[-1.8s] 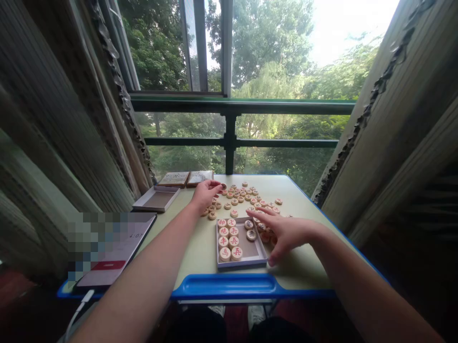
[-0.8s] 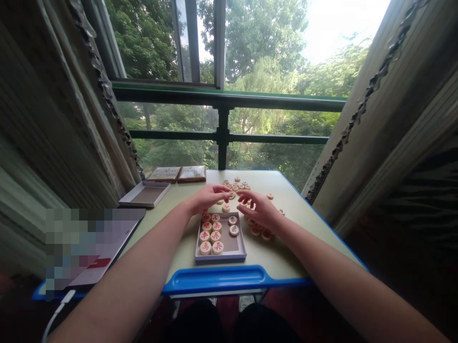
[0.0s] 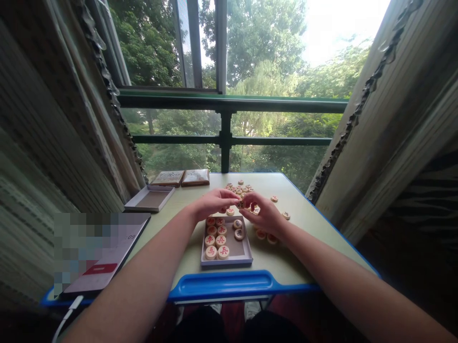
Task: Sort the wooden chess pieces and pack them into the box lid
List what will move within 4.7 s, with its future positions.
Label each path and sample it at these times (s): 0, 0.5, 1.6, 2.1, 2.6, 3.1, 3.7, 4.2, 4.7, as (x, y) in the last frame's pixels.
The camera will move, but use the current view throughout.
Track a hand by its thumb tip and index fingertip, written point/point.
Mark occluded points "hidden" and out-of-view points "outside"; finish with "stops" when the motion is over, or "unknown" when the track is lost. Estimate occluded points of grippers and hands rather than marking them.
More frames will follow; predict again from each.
round wooden chess piece: (241, 204) (240, 214) (246, 202) (245, 202) (246, 201) (243, 203) (243, 206) (239, 222) (239, 220)
left hand: (241, 201)/(242, 201) (234, 190)/(233, 192) (235, 220)/(242, 216) (237, 221)/(241, 218) (237, 229)/(240, 218) (241, 232)/(240, 218) (241, 229)/(240, 217) (234, 221)/(239, 215) (238, 226)/(239, 216)
right hand: (241, 211)/(242, 203) (240, 218)/(241, 213) (246, 203)/(249, 202) (245, 203)/(248, 201) (246, 202)/(248, 199) (245, 205)/(246, 202) (244, 209)/(246, 204) (239, 227)/(242, 219) (239, 224)/(241, 218)

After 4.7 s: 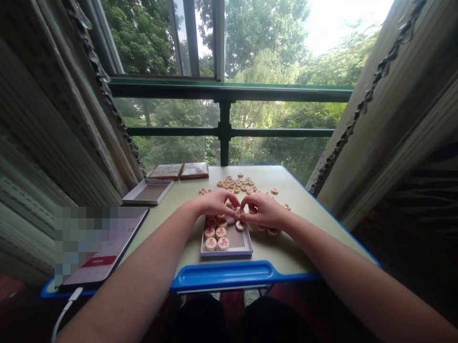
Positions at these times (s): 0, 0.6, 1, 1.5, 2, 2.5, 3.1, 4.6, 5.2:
left hand: (239, 217)/(240, 207) (239, 215)/(239, 207) (238, 215)/(240, 207) (219, 192)/(224, 189) (218, 194)/(224, 194) (204, 190)/(213, 185) (213, 188)/(220, 186) (224, 197)/(225, 196) (221, 197)/(224, 197)
right hand: (240, 216)/(242, 210) (242, 213)/(243, 210) (253, 191)/(254, 195) (254, 197)/(250, 195) (247, 200)/(246, 199) (243, 198)/(242, 197) (251, 190)/(247, 190) (246, 198)/(246, 197) (240, 200)/(243, 197)

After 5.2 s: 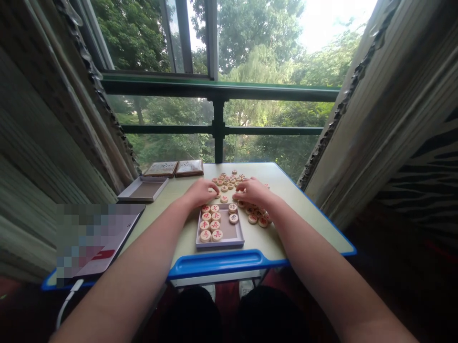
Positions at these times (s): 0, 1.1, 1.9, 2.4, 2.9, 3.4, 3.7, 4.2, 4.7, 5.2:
round wooden chess piece: (237, 194) (231, 185) (229, 185) (238, 184) (237, 218) (234, 215) stops
left hand: (215, 194)/(218, 193) (230, 190)/(231, 180) (231, 189)/(234, 185) (225, 186)/(228, 180) (222, 184)/(220, 167) (223, 186)/(225, 177) (222, 184)/(225, 181) (221, 172)/(223, 182) (224, 175)/(226, 186) (224, 176)/(226, 186)
right hand: (233, 196)/(236, 193) (231, 184)/(233, 187) (230, 188)/(229, 184) (239, 186)/(235, 181) (240, 222)/(236, 216) (234, 220)/(233, 214) (233, 221)/(232, 216) (233, 221)/(232, 216) (235, 223)/(234, 212) (237, 222)/(235, 212)

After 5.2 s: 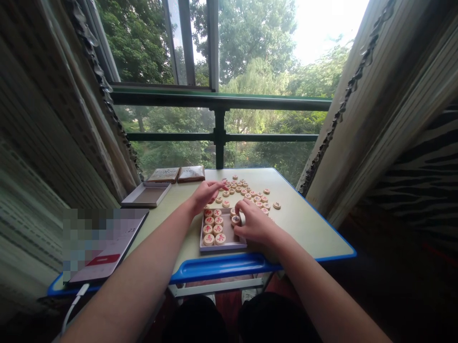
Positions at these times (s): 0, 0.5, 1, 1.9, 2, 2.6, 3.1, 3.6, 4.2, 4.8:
round wooden chess piece: hidden hidden hidden (238, 195) (238, 194) (230, 189) (229, 188) (234, 189) (242, 224) (238, 229)
left hand: (227, 181)/(228, 190) (214, 180)/(215, 178) (207, 192)/(212, 184) (208, 194)/(215, 188) (209, 193)/(216, 190) (230, 188)/(229, 187) (230, 187)/(226, 189) (231, 189)/(233, 189) (222, 187)/(222, 189) (203, 207)/(205, 213)
right hand: (239, 225)/(237, 216) (257, 192)/(256, 193) (238, 190)/(235, 190) (236, 197)/(235, 194) (236, 197)/(235, 194) (230, 192)/(229, 187) (231, 193)/(229, 187) (236, 193)/(234, 188) (243, 228)/(241, 218) (239, 235)/(236, 232)

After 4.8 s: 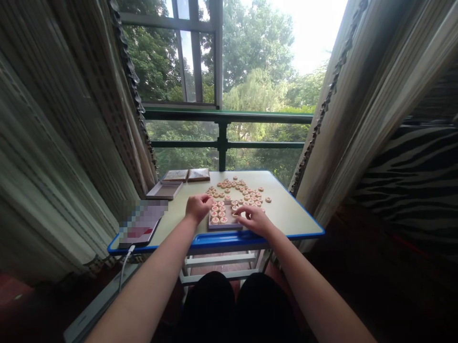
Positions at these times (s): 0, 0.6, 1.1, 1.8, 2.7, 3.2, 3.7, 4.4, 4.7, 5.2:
left hand: (211, 199)/(213, 203) (209, 198)/(210, 203) (210, 198)/(210, 203) (212, 199)/(213, 201) (214, 189)/(217, 193) (205, 187)/(209, 194) (204, 186)/(208, 195) (207, 187)/(208, 197) (206, 188)/(208, 196) (207, 191)/(209, 195)
right hand: (238, 218)/(235, 216) (237, 223)/(233, 224) (236, 224)/(233, 222) (236, 224)/(234, 222) (248, 205)/(245, 205) (245, 205)/(243, 205) (246, 204)/(243, 203) (242, 206)/(242, 205) stops

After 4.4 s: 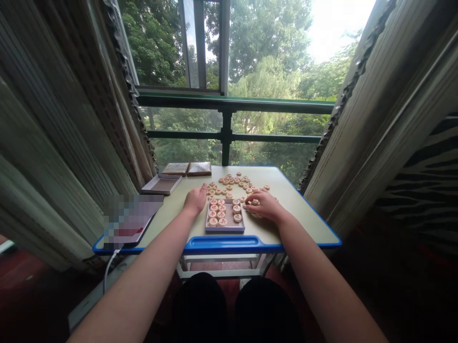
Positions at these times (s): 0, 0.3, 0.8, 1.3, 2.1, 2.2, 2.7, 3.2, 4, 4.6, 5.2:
round wooden chess piece: (247, 203) (245, 202) (245, 203) (246, 201) (241, 206) (238, 211) (238, 213) stops
left hand: (206, 182)/(208, 193) (206, 183)/(208, 191) (207, 186)/(209, 191) (209, 188)/(209, 195) (214, 188)/(214, 190) (214, 188)/(213, 190) (214, 188)/(214, 191) (213, 188)/(213, 192) (207, 186)/(208, 192) (210, 190)/(210, 193) (218, 191)/(217, 183)
right hand: (245, 205)/(245, 204) (244, 205)/(243, 203) (243, 207)/(244, 202) (244, 204)/(244, 201) (240, 210)/(239, 205) (239, 214)/(237, 209) (236, 219)/(235, 216) (237, 218)/(236, 214) (242, 205)/(240, 202) (265, 190)/(261, 190) (267, 190)/(259, 187)

